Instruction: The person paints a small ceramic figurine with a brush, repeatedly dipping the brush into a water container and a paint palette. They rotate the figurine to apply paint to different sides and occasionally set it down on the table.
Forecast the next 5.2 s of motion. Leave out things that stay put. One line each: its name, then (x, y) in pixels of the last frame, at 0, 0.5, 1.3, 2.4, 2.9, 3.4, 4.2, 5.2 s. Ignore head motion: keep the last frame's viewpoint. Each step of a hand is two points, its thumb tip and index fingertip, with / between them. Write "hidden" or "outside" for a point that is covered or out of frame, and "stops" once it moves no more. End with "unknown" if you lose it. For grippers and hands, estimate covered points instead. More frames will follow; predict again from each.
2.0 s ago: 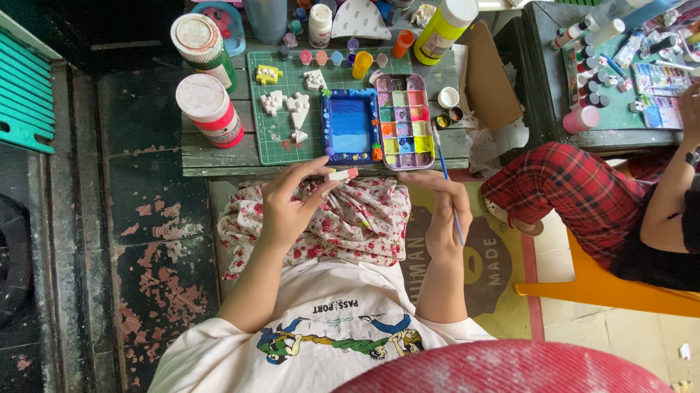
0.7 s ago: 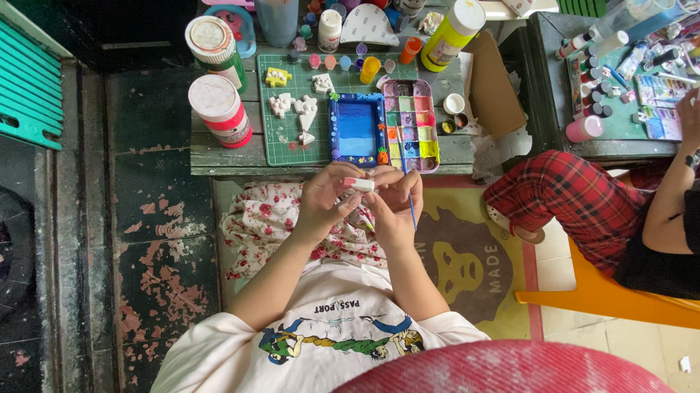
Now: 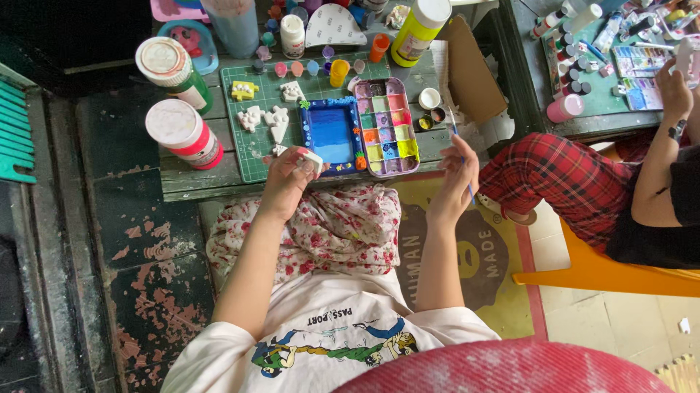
pink and white ceramic figurine: (310, 164) (305, 154) (346, 185) (372, 200) (372, 198) (370, 198) (371, 198) (351, 184)
thin blue paintbrush: (462, 156) (446, 120) (420, 107) (437, 103) (442, 108) (445, 116) (433, 106) (466, 128)
left hand: (308, 165)/(308, 157) (314, 160)/(309, 152) (354, 191)/(352, 182) (380, 211)/(371, 204) (381, 209)/(371, 203) (380, 209)/(371, 202) (380, 207)/(372, 201) (355, 195)/(355, 185)
right hand: (478, 161)/(459, 137) (435, 111)/(430, 119) (410, 107)/(414, 110) (428, 100)/(424, 114) (430, 102)/(425, 117) (433, 105)/(429, 122) (423, 102)/(418, 115) (478, 122)/(460, 122)

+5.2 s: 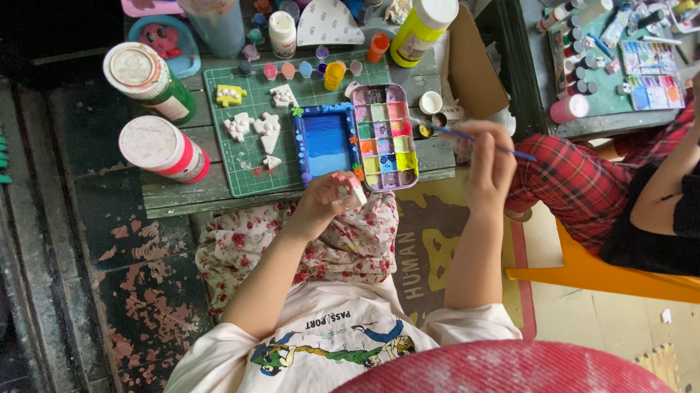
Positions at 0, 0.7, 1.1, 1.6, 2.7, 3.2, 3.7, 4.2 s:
pink and white ceramic figurine: (350, 191) (340, 201) (338, 205) (336, 206) (338, 204) (339, 201) (341, 189) (333, 187)
thin blue paintbrush: (472, 139) (440, 232) (436, 237) (437, 239) (447, 236) (445, 235) (453, 223) (436, 227)
left hand: (354, 203)/(354, 192) (341, 219)/(341, 205) (342, 222)/(337, 211) (343, 225)/(340, 213) (345, 221)/(337, 209) (344, 220)/(337, 207) (340, 203)/(338, 187) (330, 197)/(337, 190)
right hand: (485, 133)/(466, 132) (471, 243)/(447, 225) (457, 251)/(435, 233) (452, 251)/(430, 232) (467, 240)/(442, 222) (464, 238)/(441, 220) (477, 230)/(454, 214) (457, 236)/(442, 219)

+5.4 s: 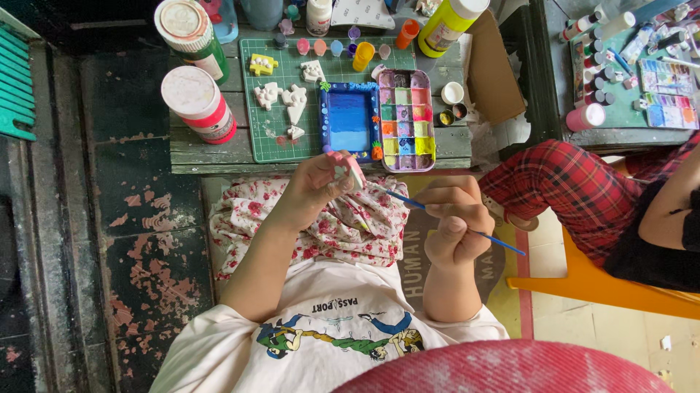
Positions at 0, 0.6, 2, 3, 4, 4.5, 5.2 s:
thin blue paintbrush: (446, 218) (447, 217) (480, 190) (461, 196) (439, 198) (441, 191) (434, 195)
left hand: (351, 186)/(354, 171) (351, 185)/(354, 175) (359, 184)/(357, 171) (353, 179)/(359, 163) (361, 173)/(358, 158) stops
right hand: (452, 217)/(441, 208) (462, 216)/(448, 204) (500, 192)/(482, 181) (482, 201)/(466, 190) (454, 203)/(445, 194) (449, 187)/(439, 183) (441, 193)/(431, 188)

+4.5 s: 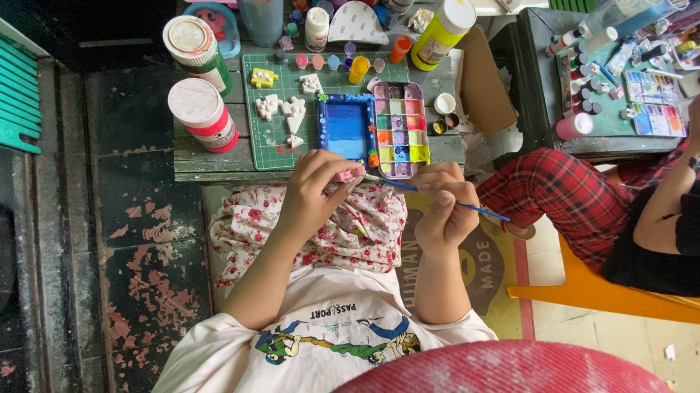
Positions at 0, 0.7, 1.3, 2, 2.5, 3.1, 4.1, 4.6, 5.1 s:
thin blue paintbrush: (435, 196) (428, 200) (431, 202) (428, 201) (417, 212) (426, 214) (424, 209) (430, 212) (422, 209)
left hand: (358, 182)/(356, 168) (357, 184)/(356, 169) (358, 184)/(357, 169) (358, 184)/(357, 169) (351, 187)/(350, 170) (352, 191)/(345, 179) (353, 193)/(350, 179) (352, 194)/(345, 180) (351, 193)/(343, 181)
right hand: (443, 192)/(433, 189) (436, 198)/(426, 194) (438, 197)/(428, 193) (426, 193)/(419, 189) (410, 206)/(405, 199) (427, 210)/(417, 201) (424, 203)/(418, 200) (432, 205)/(423, 202) (422, 200)/(421, 202)

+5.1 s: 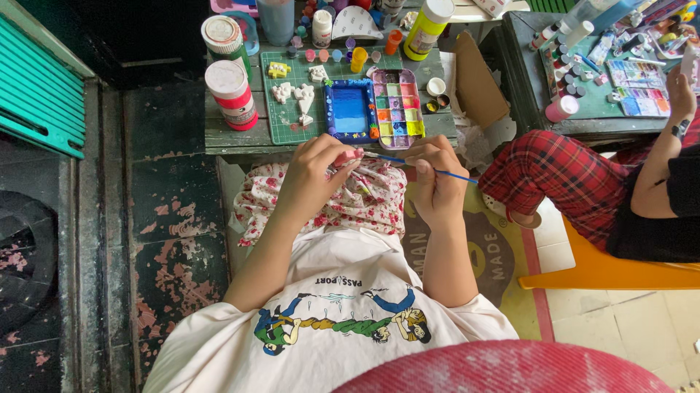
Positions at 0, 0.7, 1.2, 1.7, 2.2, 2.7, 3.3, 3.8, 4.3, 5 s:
pink and white ceramic figurine: (348, 157) (349, 157) (353, 165) (353, 168) (352, 162) (353, 157) (363, 169) (358, 154) (363, 160) (365, 158)
thin blue paintbrush: (420, 166) (426, 164) (453, 155) (452, 152) (454, 158) (449, 99) (440, 86) (484, 122) (442, 174) (438, 177)
left hand: (358, 166)/(350, 155) (358, 165)/(351, 153) (363, 176)/(354, 166) (356, 171)/(351, 173) (347, 160)/(359, 158) (350, 157)/(357, 152) (361, 171)/(366, 167) (358, 163)/(358, 149) stops
right hand: (419, 156)/(419, 162) (430, 152)/(421, 155) (468, 153)/(453, 151) (477, 153)/(463, 153) (468, 160)/(459, 158) (442, 99)/(440, 100) (436, 83)/(435, 89) (499, 116)/(488, 119) (452, 172)/(447, 170) (446, 174)/(440, 172)

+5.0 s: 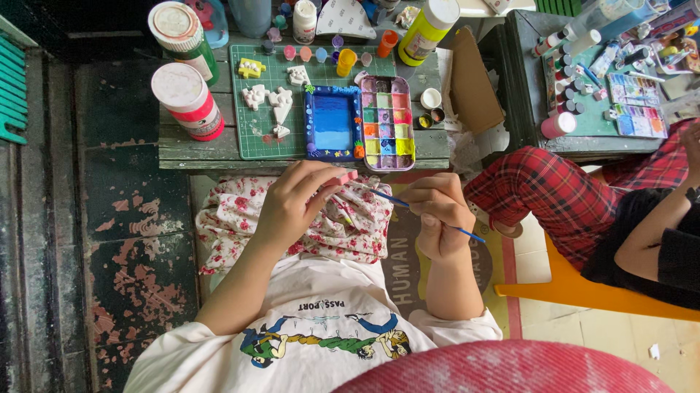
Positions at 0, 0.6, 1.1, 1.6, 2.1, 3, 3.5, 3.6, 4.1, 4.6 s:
pink and white ceramic figurine: (342, 177) (339, 177) (338, 174) (337, 173) (335, 172) (333, 164) (329, 155) (328, 155) (330, 168) (334, 183)
thin blue paintbrush: (420, 210) (424, 205) (421, 195) (418, 195) (415, 199) (409, 196) (421, 172) (417, 171) (398, 173) (377, 175)
left hand: (338, 187)/(339, 169) (337, 189)/(337, 168) (334, 187)/(334, 167) (334, 184)/(337, 166) (333, 178)/(337, 167) (327, 164)/(338, 157) (318, 156)/(324, 150) (318, 156)/(324, 150) (325, 171)/(330, 152) (330, 183)/(338, 173)
right hand: (429, 210)/(423, 203) (433, 202)/(427, 199) (432, 192)/(427, 191) (423, 194)/(420, 191) (418, 196)/(413, 193) (416, 194)/(413, 192) (434, 186)/(426, 173) (430, 187)/(422, 174) (375, 193)/(394, 192) (329, 205)/(369, 189)

